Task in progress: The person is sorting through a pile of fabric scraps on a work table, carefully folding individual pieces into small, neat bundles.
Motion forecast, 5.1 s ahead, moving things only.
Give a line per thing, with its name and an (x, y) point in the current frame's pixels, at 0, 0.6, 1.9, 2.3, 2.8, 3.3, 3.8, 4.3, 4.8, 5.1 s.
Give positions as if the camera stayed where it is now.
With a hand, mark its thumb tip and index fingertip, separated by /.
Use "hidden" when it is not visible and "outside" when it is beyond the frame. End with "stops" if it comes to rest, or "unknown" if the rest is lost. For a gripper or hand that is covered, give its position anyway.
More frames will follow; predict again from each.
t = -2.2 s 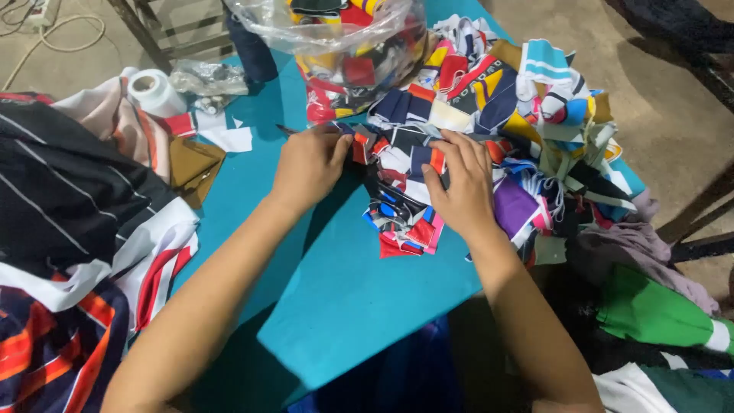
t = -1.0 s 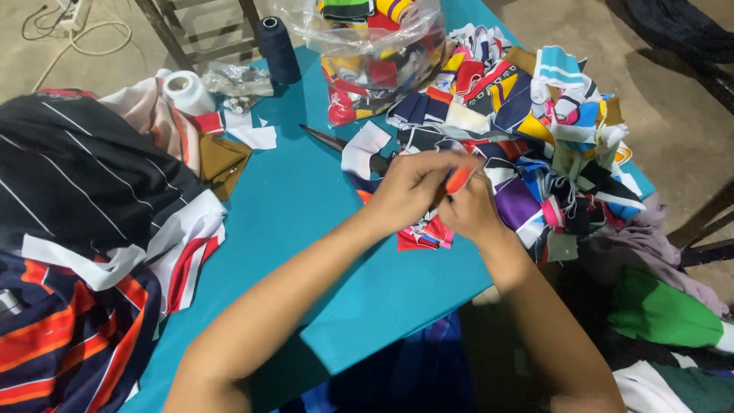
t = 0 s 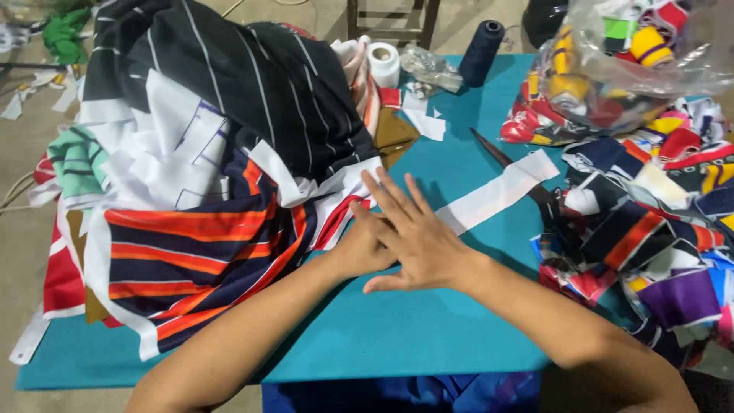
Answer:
navy, orange and white striped fabric strip: (473, 208) (424, 231) (427, 216) (421, 234) (426, 221) (423, 228) (407, 211) (404, 233) (408, 210) (425, 238)
left hand: (416, 239)/(410, 239) (412, 223)/(418, 227) (393, 199)/(392, 188) (401, 224)/(417, 213) (400, 231)/(420, 193) (406, 223)/(413, 196) (366, 195)/(382, 183) (380, 215)/(405, 208) (349, 193)/(369, 173) (419, 247)/(423, 190)
right hand: (357, 293)/(345, 206) (442, 217)/(409, 171) (442, 221)/(428, 226) (429, 244)/(402, 229) (430, 227)/(430, 234) (417, 239)/(401, 220) (421, 227)/(422, 237) (402, 245)/(402, 242) (423, 232)/(423, 218) (420, 235)/(419, 237)

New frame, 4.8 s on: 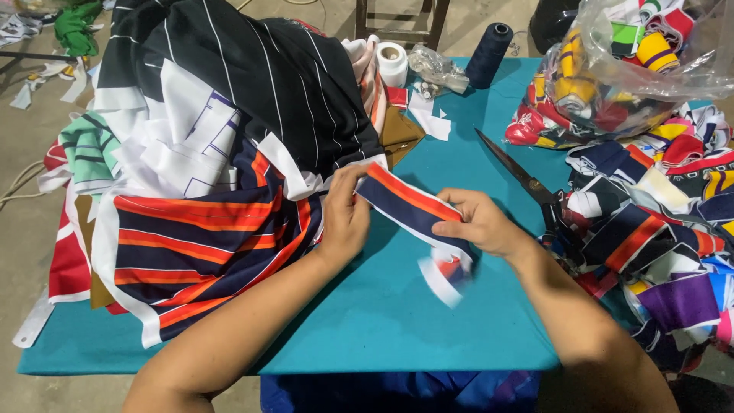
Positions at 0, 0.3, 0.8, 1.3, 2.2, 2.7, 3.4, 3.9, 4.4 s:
navy, orange and white striped fabric strip: (413, 208) (429, 236) (424, 228) (431, 235) (421, 227) (422, 218) (432, 230) (408, 199) (417, 174)
left hand: (356, 190)/(375, 171) (424, 244)/(429, 189) (406, 213)/(412, 207) (416, 226)/(410, 219) (396, 210)/(381, 221) (393, 202)/(384, 200) (414, 228)/(422, 201) (368, 177)/(373, 175) (393, 195)/(396, 189)
right hand: (428, 230)/(428, 216) (424, 233)/(423, 236) (427, 231)/(434, 234) (428, 228)/(426, 228) (428, 225)/(428, 219) (428, 213)/(431, 208) (424, 215)/(416, 213) (435, 220)/(431, 214) (467, 171)/(461, 172)

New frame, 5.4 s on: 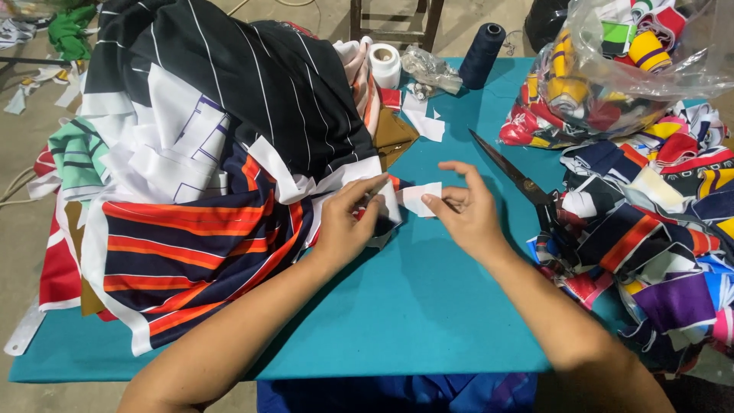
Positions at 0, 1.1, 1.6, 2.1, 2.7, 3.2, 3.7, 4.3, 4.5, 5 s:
navy, orange and white striped fabric strip: (397, 197) (402, 218) (432, 185) (432, 195) (432, 206) (431, 204) (432, 206) (434, 202) (435, 202) (431, 209)
left hand: (377, 199)/(388, 175) (408, 217)/(403, 189) (390, 201)/(392, 197) (384, 244)/(381, 250) (381, 246)/(374, 247) (373, 238)/(386, 208) (369, 246)/(391, 236) (367, 240)/(373, 236) (364, 247)/(371, 242) (368, 265)/(368, 258)
right hand: (424, 198)/(437, 168) (420, 214)/(419, 194) (494, 157)/(497, 146) (502, 152)/(498, 142) (500, 161)/(497, 160) (501, 162)/(497, 155) (503, 161)/(500, 158) (502, 161)/(501, 158) (501, 161)/(501, 158) (497, 165)/(492, 161)

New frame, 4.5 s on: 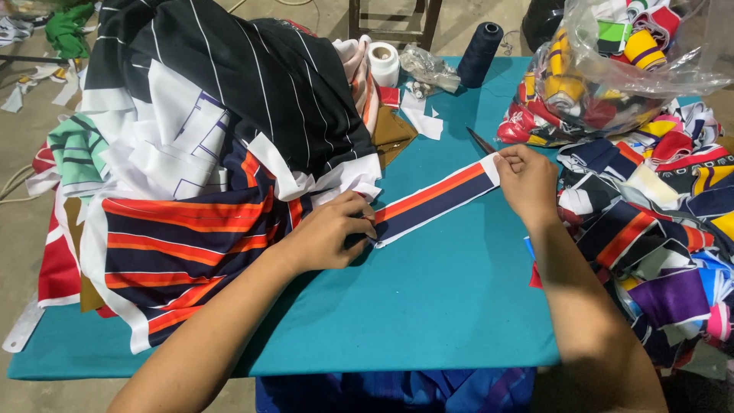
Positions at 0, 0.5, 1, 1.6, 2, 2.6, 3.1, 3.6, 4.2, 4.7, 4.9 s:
navy, orange and white striped fabric strip: (435, 200) (431, 206) (432, 207) (427, 205) (429, 202) (435, 212) (435, 211) (404, 234) (397, 235) (406, 237) (406, 236)
left hand: (365, 243)/(372, 238) (369, 262)/(368, 254) (374, 261)/(368, 252) (370, 246)/(368, 236) (374, 232)/(378, 211) (382, 257)/(379, 255) (392, 262)/(411, 239) (375, 229)/(382, 213) (370, 233)/(374, 227) (378, 248)/(377, 245) (378, 249)/(377, 245)
right hand: (500, 159)/(500, 156) (496, 163)/(492, 159) (494, 165)/(491, 162) (494, 161)/(492, 160) (501, 159)/(499, 157) (500, 163)/(494, 159) (497, 161)/(495, 159) (439, 191)/(429, 187) (404, 264)/(396, 249) (470, 215)/(467, 179) (451, 190)/(472, 204)

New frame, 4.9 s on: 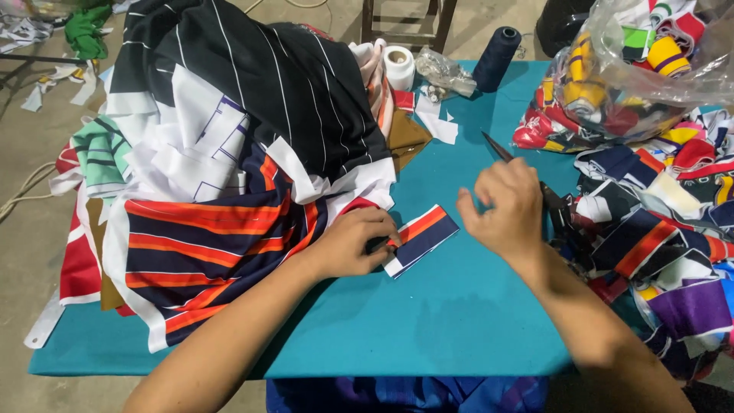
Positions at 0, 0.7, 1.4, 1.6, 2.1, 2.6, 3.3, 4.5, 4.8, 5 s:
navy, orange and white striped fabric strip: (421, 240) (421, 240) (420, 238) (419, 239) (420, 240) (421, 239) (419, 241) (433, 224) (417, 245) (418, 242)
left hand: (393, 252)/(391, 249) (390, 243)/(396, 239) (390, 241)/(396, 237) (393, 245)/(396, 240) (394, 244)/(395, 236) (396, 242)/(395, 235) (394, 241)/(394, 241) (396, 213)/(386, 222) (405, 235)/(403, 236) (406, 232)/(403, 233)
right hand: (467, 194)/(489, 208) (518, 213)/(514, 198) (553, 225)/(544, 210) (534, 235)/(509, 227) (488, 258)/(495, 223) (467, 165)/(465, 166) (487, 262)/(492, 232) (354, 273)/(355, 198) (435, 236)/(405, 203) (471, 226)/(462, 187)

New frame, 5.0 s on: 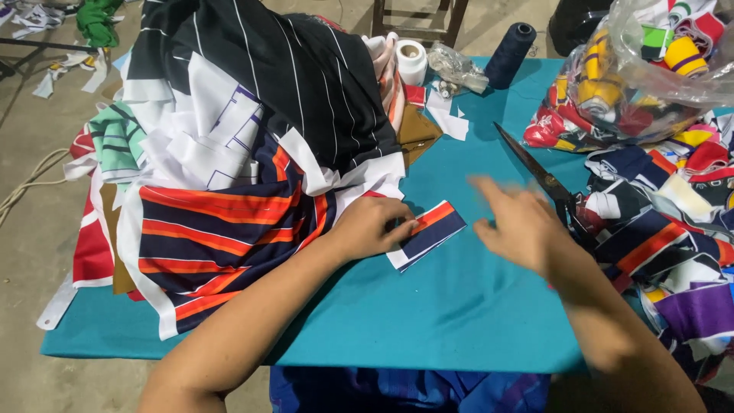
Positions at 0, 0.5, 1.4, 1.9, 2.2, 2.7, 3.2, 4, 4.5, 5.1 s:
navy, orange and white striped fabric strip: (427, 235) (427, 233) (426, 232) (427, 232) (424, 233) (425, 234) (425, 225) (430, 197) (431, 204) (430, 206)
left hand: (415, 225)/(412, 226) (411, 219)/(411, 218) (409, 222)/(409, 221) (408, 223)/(409, 222) (407, 224)/(407, 221) (410, 224)/(413, 219) (417, 228)/(416, 220) (402, 203)/(409, 182) (404, 204)/(410, 198) (403, 203)/(411, 190)
right hand: (480, 221)/(472, 183) (496, 184)/(480, 145) (478, 202)/(469, 180) (487, 192)/(499, 205) (451, 200)/(462, 190) (454, 215)/(459, 207) (453, 207)/(453, 205) (468, 199)/(462, 194) (461, 201)/(455, 197) (465, 205)/(458, 197)

